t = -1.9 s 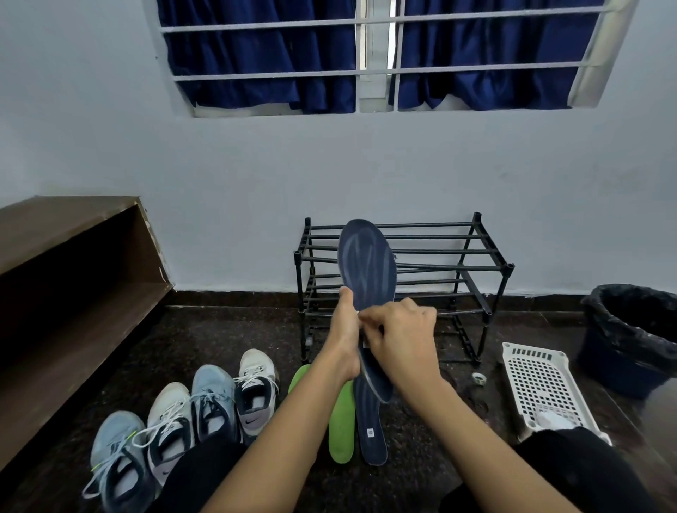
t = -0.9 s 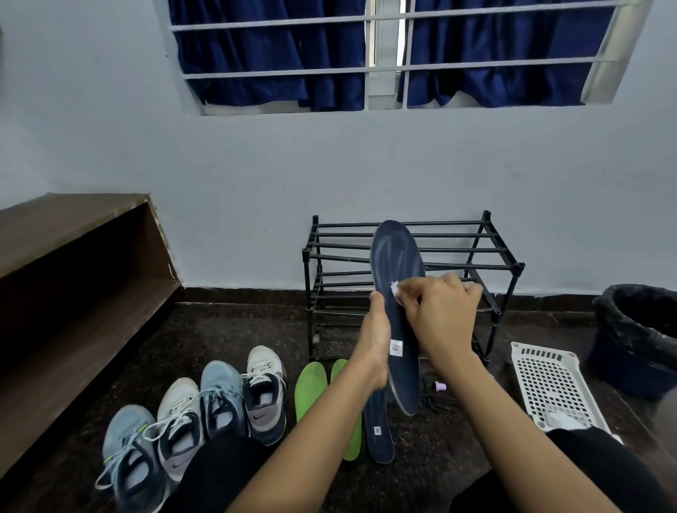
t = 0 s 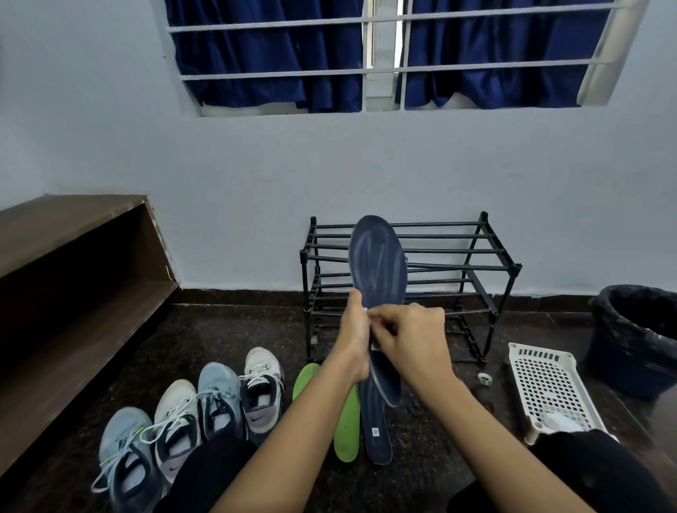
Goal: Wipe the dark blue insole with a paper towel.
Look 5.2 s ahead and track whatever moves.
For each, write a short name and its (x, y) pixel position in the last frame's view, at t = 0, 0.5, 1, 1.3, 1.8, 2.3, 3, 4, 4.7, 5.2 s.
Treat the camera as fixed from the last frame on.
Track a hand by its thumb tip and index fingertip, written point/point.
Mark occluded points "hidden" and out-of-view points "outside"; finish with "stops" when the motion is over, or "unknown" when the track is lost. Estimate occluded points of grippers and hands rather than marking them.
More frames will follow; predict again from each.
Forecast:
dark blue insole: (381, 296) (391, 322) (388, 309) (384, 316) (390, 327) (393, 329) (397, 331) (391, 320) stops
small white paper towel wad: (367, 313) (383, 292) (376, 297) (372, 298) (379, 296) (383, 301) (386, 300) (372, 319) (369, 318) (367, 314)
left hand: (360, 293)/(397, 310) (379, 292)/(419, 312) (377, 291)/(414, 307) (372, 291)/(408, 305) (383, 296)/(418, 311) (384, 297)/(420, 315) (393, 302)/(423, 318) (367, 298)/(402, 302) (364, 302)/(398, 312) (364, 302)/(398, 313)
right hand: (370, 320)/(364, 312) (387, 293)/(391, 293) (386, 300)/(383, 301) (378, 300)/(374, 296) (386, 295)/(381, 292) (389, 296)/(384, 295) (392, 294)/(385, 293) (379, 317)/(371, 317) stops

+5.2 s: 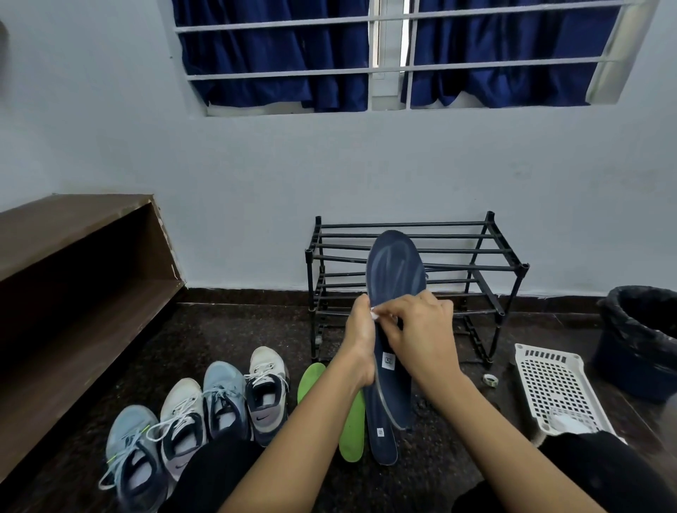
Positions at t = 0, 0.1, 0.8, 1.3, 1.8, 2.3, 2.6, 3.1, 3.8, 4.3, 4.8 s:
small white paper towel wad: (374, 314) (375, 316) (381, 312) (375, 313) (379, 310) (395, 299) (384, 313) (377, 310) (376, 318) (389, 286) (392, 292)
left hand: (371, 301)/(406, 312) (371, 301)/(404, 312) (375, 299)/(410, 315) (369, 299)/(403, 311) (374, 296)/(409, 314) (379, 292)/(417, 310) (371, 285)/(409, 308) (364, 276)/(396, 300) (356, 281)/(390, 302) (356, 278)/(390, 294) (359, 283)/(394, 299)
right hand: (383, 318)/(375, 315) (382, 321)/(376, 317) (386, 310)/(381, 306) (381, 321)/(373, 314) (387, 312)/(380, 307) (398, 296)/(397, 295) (391, 313)/(386, 311) (388, 310)/(382, 316) (387, 317)/(380, 322) (394, 282)/(393, 285) (397, 290)/(395, 291)

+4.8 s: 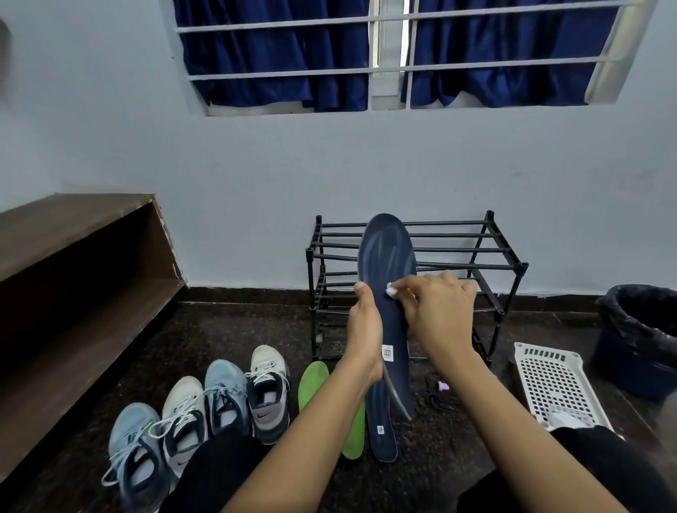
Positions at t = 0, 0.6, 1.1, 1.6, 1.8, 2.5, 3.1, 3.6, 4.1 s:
dark blue insole: (390, 316) (386, 330) (387, 330) (385, 331) (389, 330) (397, 344) (400, 344) (398, 338) (393, 337)
small white paper towel wad: (391, 290) (382, 312) (381, 316) (387, 314) (392, 303) (405, 294) (403, 297) (399, 310) (398, 308)
left hand: (359, 281)/(393, 297) (358, 266)/(396, 298) (352, 267)/(382, 295) (352, 270)/(384, 295) (355, 270)/(392, 295) (365, 281)/(405, 308) (370, 283)/(407, 315) (365, 280)/(407, 307) (360, 276)/(408, 302)
right hand: (397, 287)/(394, 288) (392, 313)/(384, 312) (397, 311)/(384, 316) (401, 345)/(390, 320) (403, 319)/(398, 304) (417, 291)/(407, 291) (415, 294)/(405, 294) (412, 310)/(402, 305) (405, 310)/(398, 308)

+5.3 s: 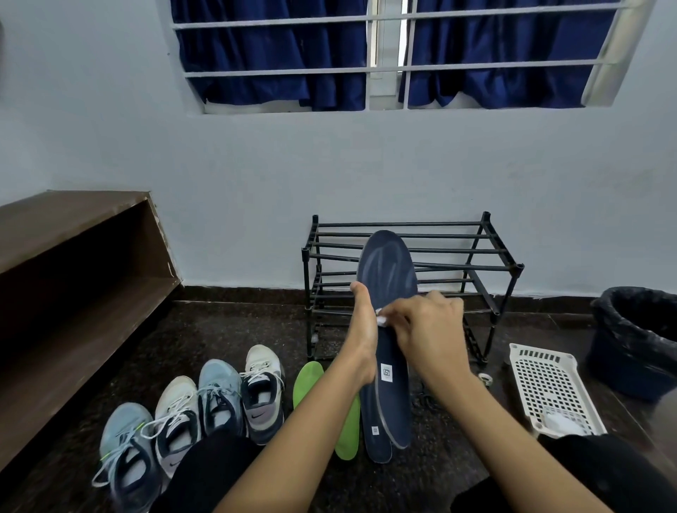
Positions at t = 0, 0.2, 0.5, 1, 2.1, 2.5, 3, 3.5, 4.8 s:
dark blue insole: (387, 340) (389, 340) (395, 343) (391, 342) (379, 345) (386, 355) (394, 356) (390, 353) (395, 356)
small white paper towel wad: (381, 318) (381, 316) (390, 303) (380, 299) (364, 308) (373, 309) (381, 303) (373, 304) (385, 300)
left hand: (357, 278)/(409, 310) (358, 281)/(411, 311) (366, 282)/(418, 308) (359, 285)/(409, 306) (353, 293)/(396, 312) (365, 302)/(404, 320) (381, 306)/(414, 319) (372, 301)/(406, 315) (387, 305)/(417, 324)
right hand: (390, 319)/(382, 317) (392, 315)/(383, 314) (397, 298)/(391, 297) (384, 295)/(383, 292) (368, 303)/(364, 302) (377, 302)/(373, 301) (387, 297)/(377, 294) (380, 298)/(373, 295) (388, 292)/(382, 292)

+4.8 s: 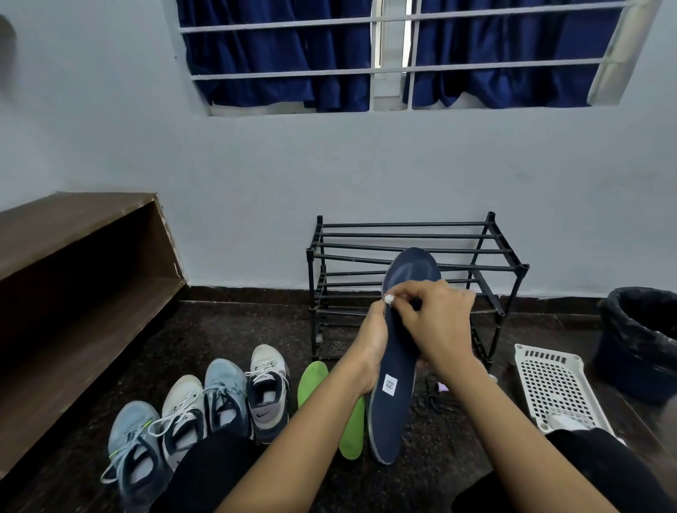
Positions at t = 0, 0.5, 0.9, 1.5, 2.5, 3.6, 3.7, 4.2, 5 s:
left hand: (391, 304)/(422, 323) (377, 299)/(412, 312) (385, 300)/(415, 318) (393, 299)/(426, 318) (382, 298)/(417, 313) (380, 297)/(417, 318) (372, 296)/(412, 316) (388, 298)/(421, 320) (389, 303)/(422, 328)

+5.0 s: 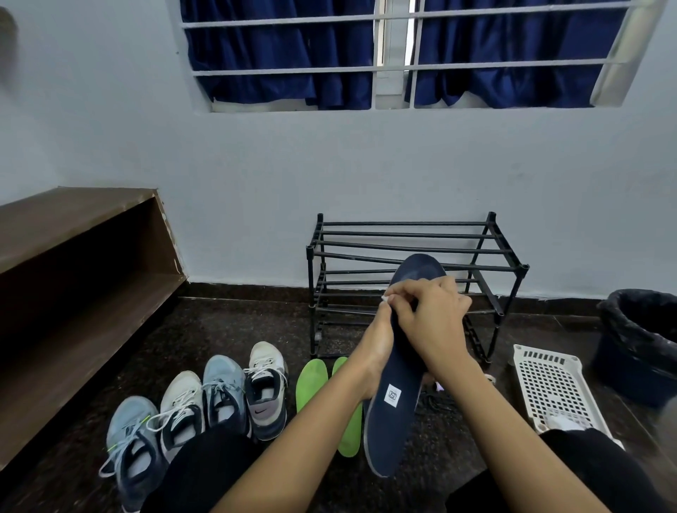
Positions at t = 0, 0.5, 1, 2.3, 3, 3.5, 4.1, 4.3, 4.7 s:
small white paper towel wad: (385, 299) (396, 289) (406, 288) (403, 295) (394, 300) (399, 294) (402, 290) (389, 306) (404, 291)
left hand: (388, 302)/(420, 326) (391, 298)/(424, 319) (401, 300)/(436, 333) (394, 294)/(426, 313) (389, 296)/(412, 313) (392, 289)/(426, 307) (385, 287)/(427, 305) (378, 284)/(421, 307) (388, 289)/(428, 308)
right hand: (392, 290)/(385, 286) (405, 281)/(397, 280) (413, 279)/(405, 277) (407, 286)/(405, 284) (396, 291)/(397, 290) (404, 286)/(404, 284) (405, 281)/(406, 279) (391, 298)/(391, 296) (406, 283)/(408, 283)

